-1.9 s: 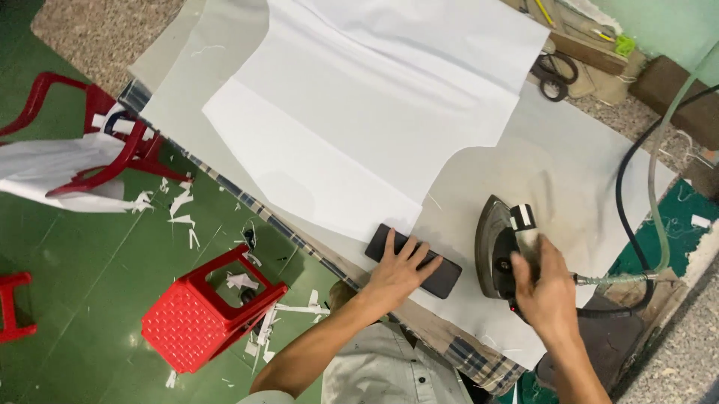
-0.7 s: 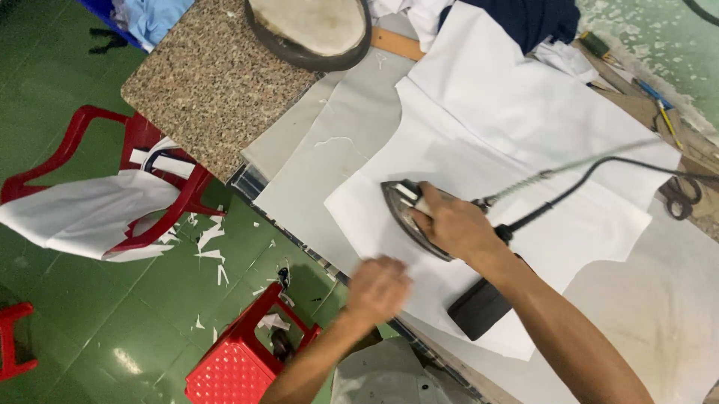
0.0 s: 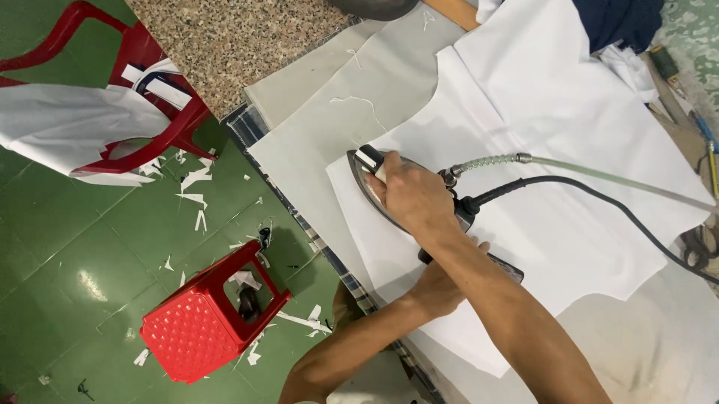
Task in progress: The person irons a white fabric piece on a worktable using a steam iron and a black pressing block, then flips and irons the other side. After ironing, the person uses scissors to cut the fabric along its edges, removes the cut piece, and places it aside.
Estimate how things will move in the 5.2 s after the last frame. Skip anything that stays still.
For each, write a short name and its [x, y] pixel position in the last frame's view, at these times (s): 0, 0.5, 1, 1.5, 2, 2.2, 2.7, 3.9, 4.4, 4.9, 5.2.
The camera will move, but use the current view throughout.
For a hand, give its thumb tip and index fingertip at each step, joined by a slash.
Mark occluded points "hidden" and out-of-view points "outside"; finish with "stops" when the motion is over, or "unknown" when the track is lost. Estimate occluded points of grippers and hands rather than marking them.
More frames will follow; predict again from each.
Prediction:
steam iron: [399, 191] [378, 163] [364, 147] [353, 119] [492, 127] [464, 172] [433, 162] [592, 399] outside outside outside
black pressing block: [472, 260] [435, 227] [437, 223] [432, 217] [382, 138] [366, 133] [339, 145] [487, 291] [583, 326] stops
left hand: [468, 284]/[471, 277] [449, 255]/[449, 257] [449, 252]/[445, 262] [454, 237]/[448, 237] [397, 153]/[397, 120] [381, 147]/[381, 114] [355, 156]/[351, 127] [487, 320]/[520, 308] outside outside outside
right hand: [370, 179]/[393, 170] [345, 147]/[367, 137] [327, 127]/[349, 115] [314, 100]/[336, 85] [475, 104]/[510, 81] [456, 148]/[481, 128] [420, 138]/[441, 131] outside outside outside outside

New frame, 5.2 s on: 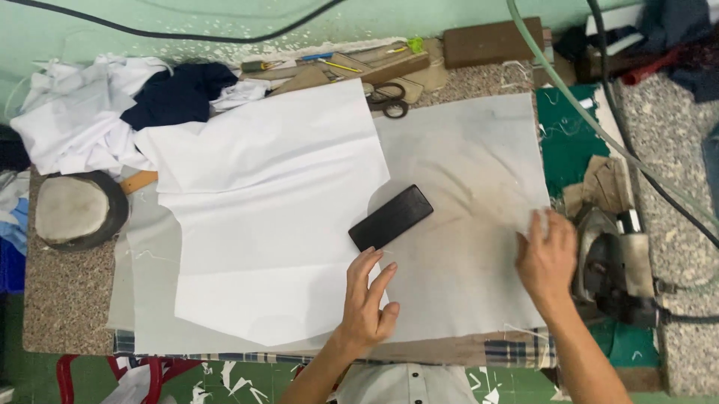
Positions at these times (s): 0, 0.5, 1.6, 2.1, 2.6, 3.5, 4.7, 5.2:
large dark scissors: [384, 100] [378, 102] [425, 390] [401, 366] [394, 354] [386, 327] [379, 306] [382, 305]
left hand: [392, 306]/[395, 266] [333, 304]/[316, 288] [356, 332]/[348, 303] [363, 310]/[363, 302] [366, 311]/[366, 310] [366, 313]/[365, 311] [357, 314]/[359, 310] [357, 313]/[358, 309]
right hand: [520, 232]/[534, 212] [390, 110]/[375, 96] outside outside/[398, 394] [387, 392]/[390, 385] [375, 363]/[384, 357] [370, 336]/[378, 346] [369, 333]/[379, 341]

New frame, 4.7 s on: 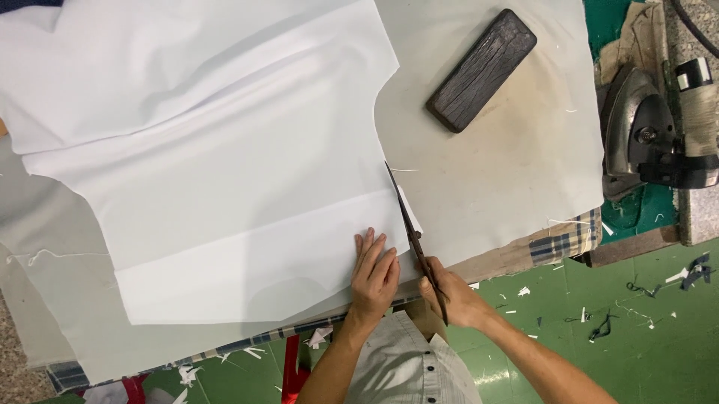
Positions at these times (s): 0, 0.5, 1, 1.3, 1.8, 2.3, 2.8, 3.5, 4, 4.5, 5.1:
large dark scissors: [415, 238] [412, 236] [408, 223] [403, 223] [404, 232] [509, 307] [373, 339] [176, 401] [135, 390] [131, 377] [120, 368]
short white fabric strip: [411, 213] [411, 213] [411, 213] [411, 213] [411, 215] [432, 205] stops
left hand: [394, 254]/[396, 250] [394, 254]/[395, 249] [390, 255]/[391, 250] [388, 255]/[389, 252] [386, 261]/[386, 256] [412, 274]/[400, 247] [305, 347]/[295, 310] [59, 306]/[57, 291] [93, 340]/[101, 329] [109, 316]/[115, 320] [113, 314]/[120, 317]
right hand: [418, 276]/[419, 283] [409, 272]/[415, 276] [410, 258]/[408, 267] [396, 254]/[399, 271] [399, 264]/[396, 282] [486, 336]/[477, 325] [357, 390]/[359, 367] outside outside outside outside

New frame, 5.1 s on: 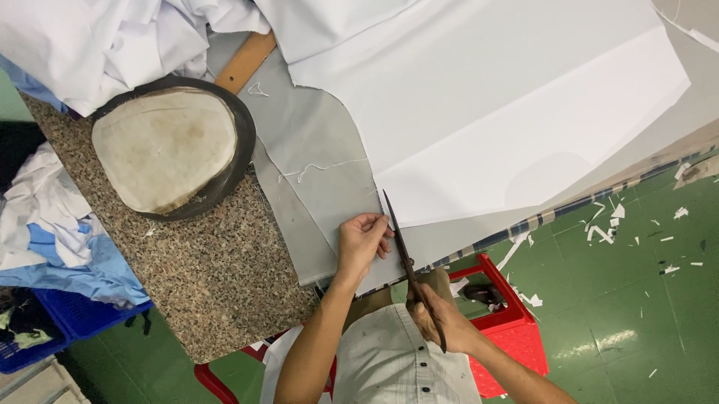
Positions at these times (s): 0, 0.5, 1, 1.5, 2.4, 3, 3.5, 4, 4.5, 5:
large dark scissors: [408, 266] [411, 257] [401, 228] [398, 214] [396, 190] [532, 231] [670, 275] [513, 297] [528, 246] [541, 230]
thin white fabric strip: [383, 211] [382, 201] [383, 200] [379, 193] [377, 187] [355, 212] hidden hidden hidden hidden
left hand: [387, 217]/[390, 222] [386, 219]/[388, 222] [386, 221]/[388, 225] [386, 221]/[389, 225] [386, 220]/[388, 222] [354, 254]/[356, 254] [612, 391]/[599, 373] [504, 228]/[528, 189] [513, 210]/[530, 202] [511, 209]/[528, 201]
right hand: [414, 305]/[407, 306] [421, 296]/[410, 295] [408, 266]/[405, 274] [402, 244]/[402, 265] [407, 212]/[412, 243] [533, 274]/[520, 280] [649, 310]/[630, 312] [517, 332]/[500, 333] [518, 266]/[490, 258] [528, 250]/[498, 257]

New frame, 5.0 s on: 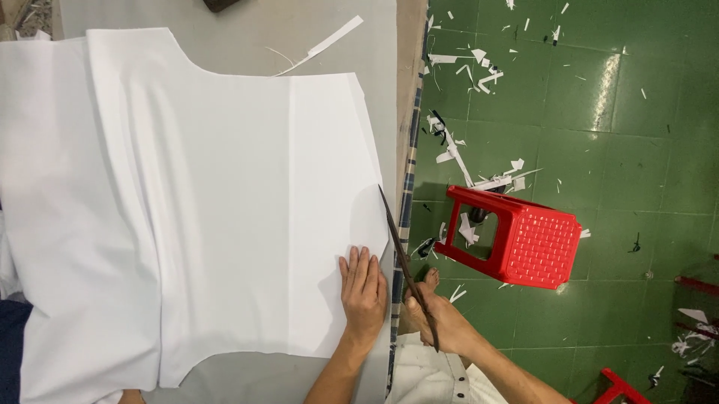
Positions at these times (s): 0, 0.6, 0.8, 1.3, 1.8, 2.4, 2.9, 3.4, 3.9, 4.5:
large dark scissors: [404, 263] [398, 242] [398, 240] [391, 219] [423, 255] [399, 226] [382, 198] [379, 195] [376, 178] [373, 165]
left hand: [377, 268]/[375, 256] [378, 270]/[375, 259] [379, 269]/[374, 258] [377, 271]/[375, 259] [382, 220]/[351, 177] [370, 226]/[368, 213] [367, 227]/[366, 212] stops
right hand: [407, 300]/[407, 308] [394, 277]/[401, 288] [399, 279]/[394, 278] [384, 253]/[394, 266] [446, 297]/[437, 307] [410, 260]/[398, 269] [388, 226]/[376, 238] [374, 224]/[376, 242] [376, 203]/[377, 226] [372, 190]/[375, 214]

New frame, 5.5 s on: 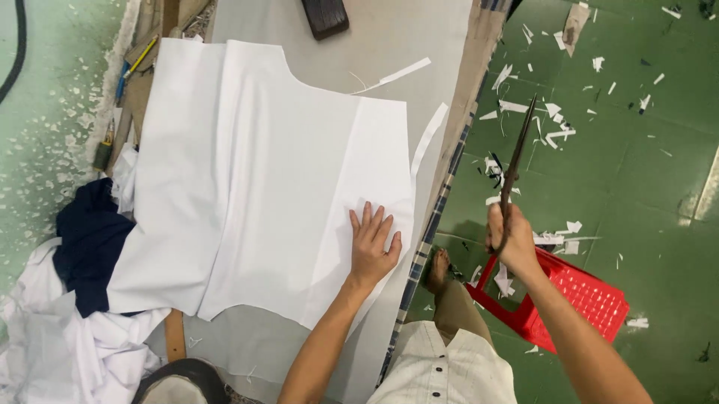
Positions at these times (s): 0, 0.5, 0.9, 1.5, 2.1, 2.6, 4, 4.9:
large dark scissors: [511, 177] [559, 94] [495, 92] [438, 168] [427, 184] [424, 196] [401, 233] [387, 252]
long white fabric strip: [418, 163] [487, 134] hidden hidden hidden hidden hidden hidden
narrow white fabric edge strip: hidden hidden hidden hidden [403, 246] [396, 251] [388, 263] [385, 264]
left hand: [398, 232]/[393, 216] [542, 167]/[530, 132] [407, 177]/[365, 177] [370, 310]/[361, 313] [407, 246]/[406, 239] [397, 245]/[400, 240] stops
right hand: [490, 204]/[487, 225] [560, 139]/[556, 141] [523, 125]/[515, 122] [472, 155]/[470, 146] [444, 166]/[446, 171] [443, 181]/[451, 177] [419, 223]/[432, 210] [402, 243]/[418, 229]

